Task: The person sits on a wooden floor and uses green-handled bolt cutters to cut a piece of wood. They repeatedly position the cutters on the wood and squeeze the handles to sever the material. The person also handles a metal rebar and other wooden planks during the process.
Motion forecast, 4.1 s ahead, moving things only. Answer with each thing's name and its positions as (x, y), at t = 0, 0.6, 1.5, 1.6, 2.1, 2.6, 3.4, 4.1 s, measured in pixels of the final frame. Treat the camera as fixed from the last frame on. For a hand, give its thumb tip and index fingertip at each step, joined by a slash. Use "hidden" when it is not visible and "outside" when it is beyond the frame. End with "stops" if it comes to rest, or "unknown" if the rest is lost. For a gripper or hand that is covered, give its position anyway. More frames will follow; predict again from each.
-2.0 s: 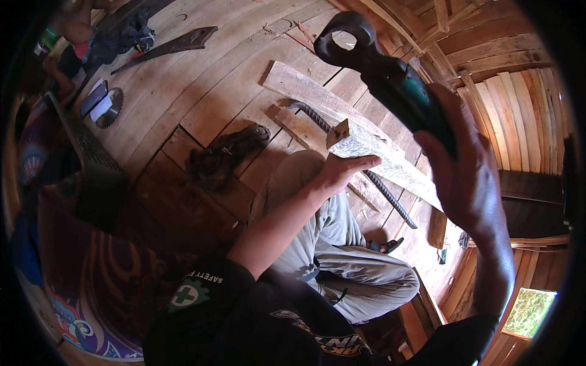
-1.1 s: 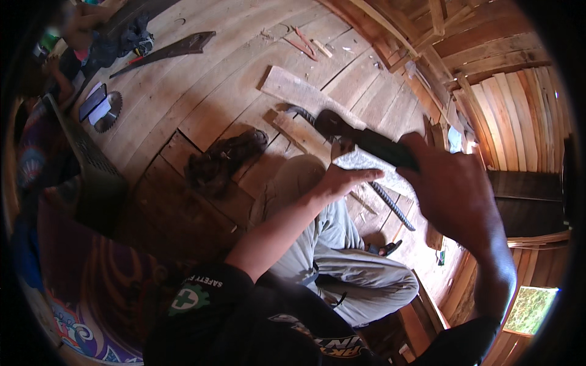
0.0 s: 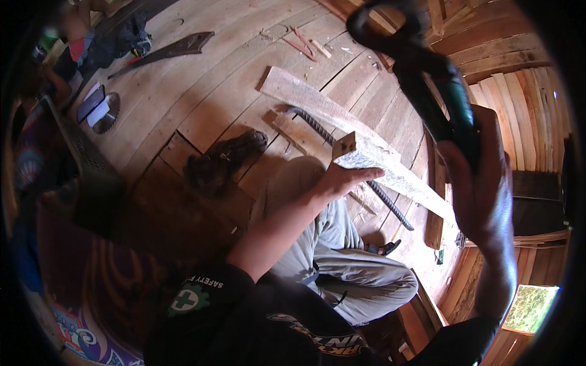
green-handled pincers: (428, 82) (407, 110) (374, 174) (377, 158) (377, 146) (392, 136) (380, 226) (358, 239)
long pale wooden beam with nails: (398, 177) (400, 172) (383, 162) (384, 170) (393, 173) (399, 175) (410, 170) (412, 182)
left hand: (381, 173)/(378, 156) (386, 172)/(382, 155) (375, 174)/(375, 159) (375, 175)/(371, 156) (383, 177)/(369, 143) (385, 176)/(374, 141) (318, 127)/(346, 114) (330, 127)/(331, 118)
right hand: (435, 146)/(444, 119) (429, 153)/(438, 127) (404, 195)/(412, 179) (403, 195)/(412, 176) (412, 180)/(410, 152) (420, 173)/(422, 136) (379, 230)/(374, 225) (349, 259)/(357, 252)

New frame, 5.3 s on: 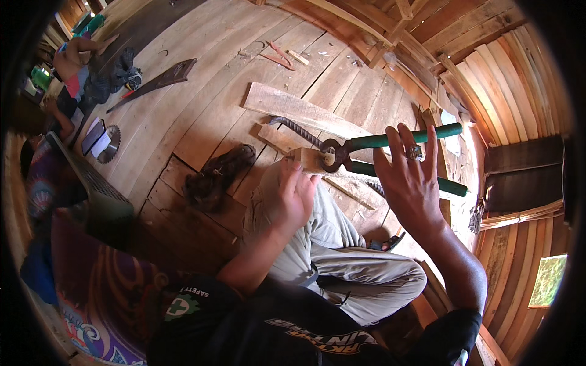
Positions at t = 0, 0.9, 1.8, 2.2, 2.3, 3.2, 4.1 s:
green-handled pincers: (380, 156) (380, 170) (353, 186) (347, 196) (347, 196) (354, 189) (350, 197)
long pale wooden beam with nails: (366, 176) (365, 176) (340, 191) (343, 197) (342, 197) (340, 194) (348, 198)
left hand: (291, 167)/(300, 157) (302, 177)/(302, 160) (300, 213)/(287, 186) (299, 215)/(286, 189) (300, 216)/(287, 189) (304, 214)/(291, 185) (298, 212)/(286, 188)
right hand: (386, 166)/(385, 153) (390, 177)/(389, 167) (366, 180)/(357, 169) (365, 191)/(358, 183) (367, 191)/(358, 181) (362, 192)/(363, 174) (370, 195)/(364, 188)

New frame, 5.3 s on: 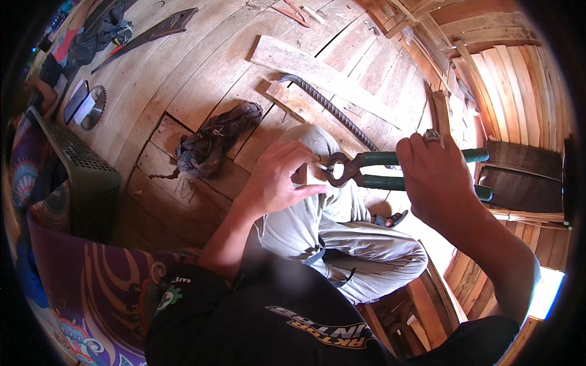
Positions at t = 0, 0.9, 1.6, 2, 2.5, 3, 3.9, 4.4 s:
green-handled pincers: (389, 171) (370, 180) (449, 151) (450, 111) (381, 52) (362, 58) (363, 64) (401, 91)
long pale wooden beam with nails: (380, 172) (377, 180) (410, 156) (416, 118) (414, 122) (421, 129) (426, 140) (436, 152)
left hand: (323, 189)/(315, 162) (320, 187)/(311, 160) (342, 151)/(324, 108) (390, 94)/(380, 76) (401, 116)/(393, 98) (415, 136)/(397, 95) (414, 144)/(407, 117) (425, 162)/(419, 124)
right hand: (417, 174)/(412, 159) (384, 191)/(386, 169) (436, 169)/(441, 163) (460, 142)/(468, 121) (404, 56)/(362, 31) (413, 84)/(361, 46) (420, 93)/(381, 59) (445, 108)/(400, 69)

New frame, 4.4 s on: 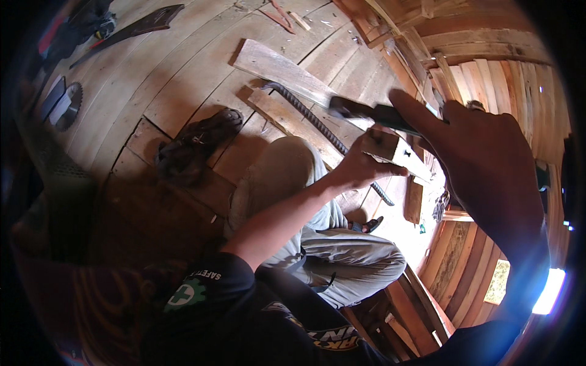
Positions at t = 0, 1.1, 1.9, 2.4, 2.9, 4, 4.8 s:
green-handled pincers: (398, 119) (465, 354) outside outside outside outside (400, 353)
long pale wooden beam with nails: (417, 167) (485, 260) (466, 301) (463, 300) (457, 298) (451, 296) (451, 292)
left hand: (406, 176)/(401, 140) (473, 305)/(489, 294) (446, 338)/(455, 336) (441, 339)/(449, 338) (437, 334)/(443, 334) (425, 333)/(427, 333) (430, 321)/(433, 321)
right hand: (436, 136)/(401, 99) (457, 355)/(469, 357) outside outside outside outside (388, 360)/(404, 359)

